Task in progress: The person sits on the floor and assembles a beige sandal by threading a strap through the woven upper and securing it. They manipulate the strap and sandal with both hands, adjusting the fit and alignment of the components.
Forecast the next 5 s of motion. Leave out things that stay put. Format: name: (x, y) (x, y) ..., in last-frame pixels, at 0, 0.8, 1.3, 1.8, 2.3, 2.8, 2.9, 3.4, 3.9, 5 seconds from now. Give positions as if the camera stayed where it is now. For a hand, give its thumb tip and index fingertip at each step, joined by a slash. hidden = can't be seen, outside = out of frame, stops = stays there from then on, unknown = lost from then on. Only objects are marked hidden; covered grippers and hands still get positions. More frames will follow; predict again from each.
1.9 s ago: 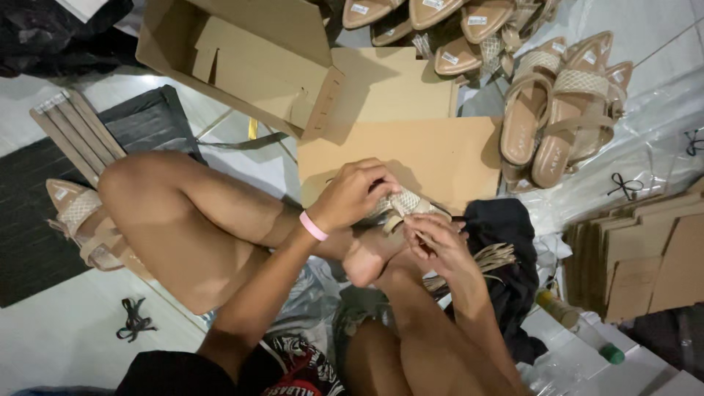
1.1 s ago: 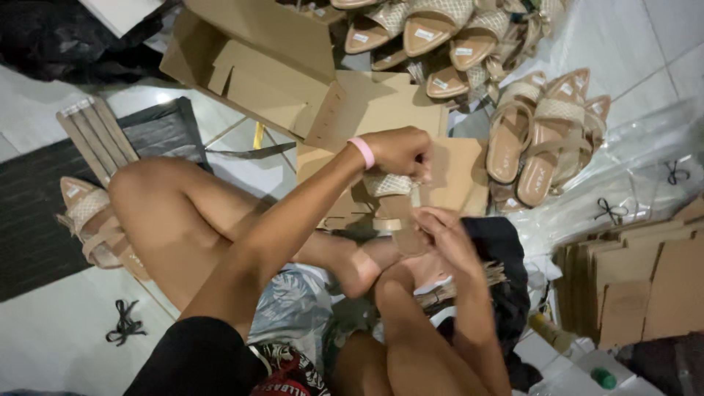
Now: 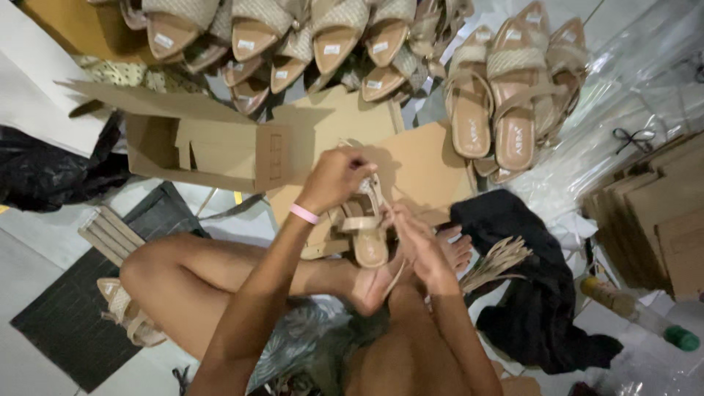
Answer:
beige sandal with woven upper: (363, 211) (357, 208) (351, 223) (353, 232) (354, 234) (349, 239) (350, 238) (349, 242) (348, 238) (362, 201)
thin beige strap: (396, 240) (378, 198) (363, 211) (369, 215) (374, 227) (368, 231) (366, 230) (364, 220) (389, 236) (422, 211)
left hand: (375, 168)/(371, 165) (356, 204)/(352, 184) (345, 204)/(344, 191) (365, 195)/(357, 193) (356, 190)/(350, 191) (354, 212)/(356, 195) (355, 211)/(360, 197) (362, 206)/(351, 206) (352, 225)/(351, 202) (363, 181)/(368, 159)
right hand: (401, 214)/(386, 215) (368, 200)/(372, 188) (363, 214)/(365, 210) (377, 213)/(376, 211) (371, 213)/(367, 221) (371, 233)/(375, 228) (369, 229)/(376, 215) (361, 222)/(368, 218) (381, 246)/(377, 243) (382, 195)/(385, 190)

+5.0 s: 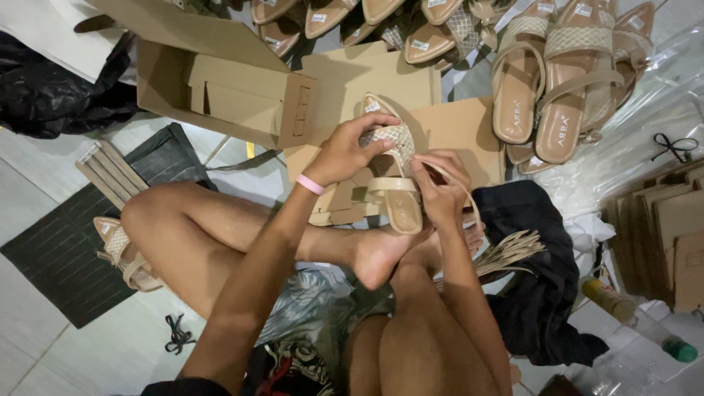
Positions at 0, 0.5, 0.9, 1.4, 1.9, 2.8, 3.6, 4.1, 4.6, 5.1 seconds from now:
beige sandal with woven upper: (392, 165) (395, 170) (395, 170) (382, 180) (375, 186) (370, 193) (367, 195) (360, 196) (357, 188) (360, 186)
thin beige strap: (459, 184) (449, 136) (458, 155) (446, 163) (440, 175) (433, 172) (423, 174) (415, 173) (420, 189) (431, 169)
left hand: (400, 141)/(408, 115) (420, 130)/(411, 128) (415, 128)/(408, 126) (395, 163)/(393, 154) (379, 172)/(376, 160) (393, 156)/(390, 153) (373, 164)/(377, 159) (363, 156)/(362, 148) (364, 176)/(373, 137) (366, 166)/(375, 140)
right hand: (414, 160)/(418, 155) (429, 149)/(424, 162) (416, 151)/(418, 149) (403, 167)/(401, 171) (389, 183)/(388, 180) (388, 184)/(387, 187) (387, 185)/(387, 188) (379, 185)/(382, 190) (420, 182)/(409, 173) (482, 161)/(465, 150)

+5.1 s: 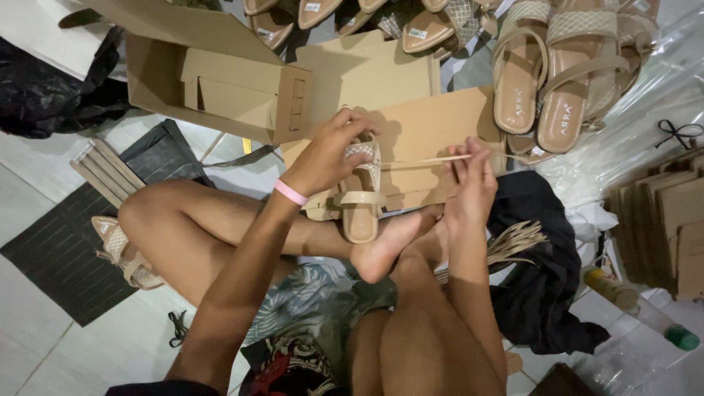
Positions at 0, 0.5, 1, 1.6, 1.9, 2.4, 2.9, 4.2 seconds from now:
beige sandal with woven upper: (361, 180) (363, 171) (361, 171) (362, 172) (364, 172) (364, 173) (359, 164) (368, 172)
thin beige strap: (433, 161) (408, 166) (396, 159) (405, 169) (423, 156) (428, 154) (470, 148) (417, 151)
left hand: (367, 160)/(375, 133) (368, 147)/(369, 130) (357, 155)/(363, 137) (359, 152)/(363, 135) (356, 152)/(357, 135) (359, 148)/(360, 130) (432, 163)/(446, 145) (385, 138)/(383, 121)
right hand: (486, 150)/(468, 139) (414, 170)/(415, 160) (395, 161)/(395, 149) (417, 149)/(421, 137) (481, 146)/(484, 134) (489, 140)/(491, 134) (510, 131)/(513, 143) (440, 145)/(439, 135)

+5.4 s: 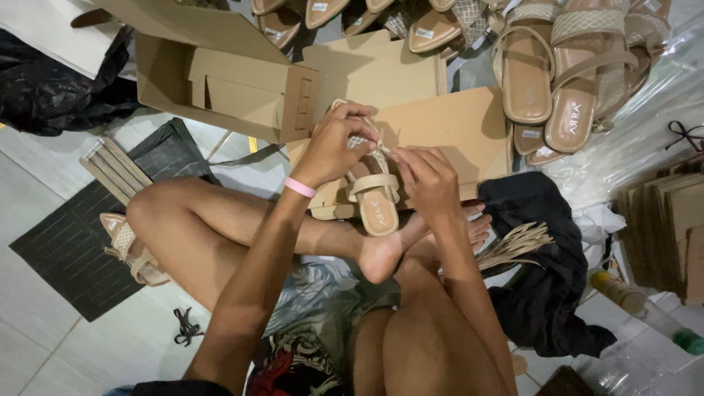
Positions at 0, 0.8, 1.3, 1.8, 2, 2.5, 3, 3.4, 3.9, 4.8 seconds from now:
thin beige strap: (392, 153) (387, 155) (387, 157) (387, 158) (382, 152) (372, 151) (363, 152) (363, 159) (350, 150) (355, 161)
left hand: (378, 145)/(379, 137) (375, 149)/(384, 135) (364, 140)/(369, 131) (360, 145)/(370, 130) (358, 144)/(370, 136) (354, 161)/(353, 139) (319, 163)/(335, 143) (310, 185)/(321, 164) (331, 176)/(331, 156) (343, 171)/(336, 147)
right hand: (400, 157)/(399, 149) (392, 153)/(395, 149) (404, 147)/(401, 133) (403, 166)/(404, 149) (406, 151)/(407, 139) (387, 164)/(387, 156) (377, 164)/(380, 154) (374, 174)/(381, 147) (370, 162)/(369, 149) (368, 171)/(373, 168)

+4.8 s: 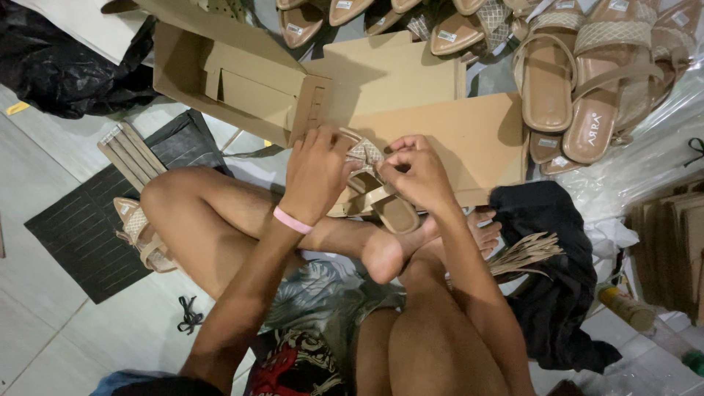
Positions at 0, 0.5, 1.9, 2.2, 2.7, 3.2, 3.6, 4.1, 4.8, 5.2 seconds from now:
left hand: (358, 168)/(351, 142) (342, 173)/(347, 166) (343, 215)/(358, 189) (348, 185)/(361, 178) (334, 182)/(340, 175) (346, 177)/(348, 162) (346, 191)/(358, 172) (346, 167)/(341, 149) (330, 175)/(339, 166) (341, 203)/(362, 185)
right hand: (382, 170)/(387, 166) (381, 167)/(396, 163) (380, 163)/(375, 146) (381, 162)/(378, 144) (373, 163)/(373, 148) (376, 163)/(375, 150) (377, 166)/(376, 153) (390, 153)/(387, 149) (386, 159)/(384, 148) (382, 157)/(383, 147)

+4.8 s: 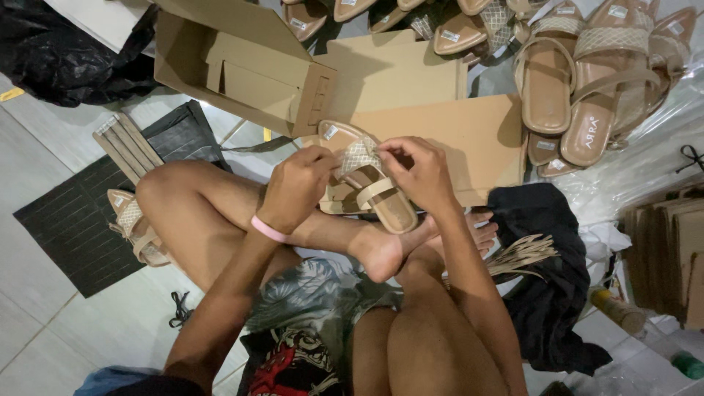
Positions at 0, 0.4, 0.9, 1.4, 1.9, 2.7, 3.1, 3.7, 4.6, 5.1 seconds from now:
left hand: (329, 169)/(338, 161) (340, 197)/(361, 180) (314, 176)/(333, 164) (346, 198)/(358, 187) (338, 183)/(337, 173) (355, 163)/(348, 166) (358, 162)/(357, 159) (351, 171)/(352, 160) (355, 164)/(348, 161) (360, 156)/(360, 153)
right hand: (386, 155)/(385, 144) (382, 153)/(383, 143) (382, 152)/(383, 142) (389, 147)/(386, 137) (395, 148)/(390, 137) (377, 164)/(371, 153) (378, 162)/(375, 146) stops

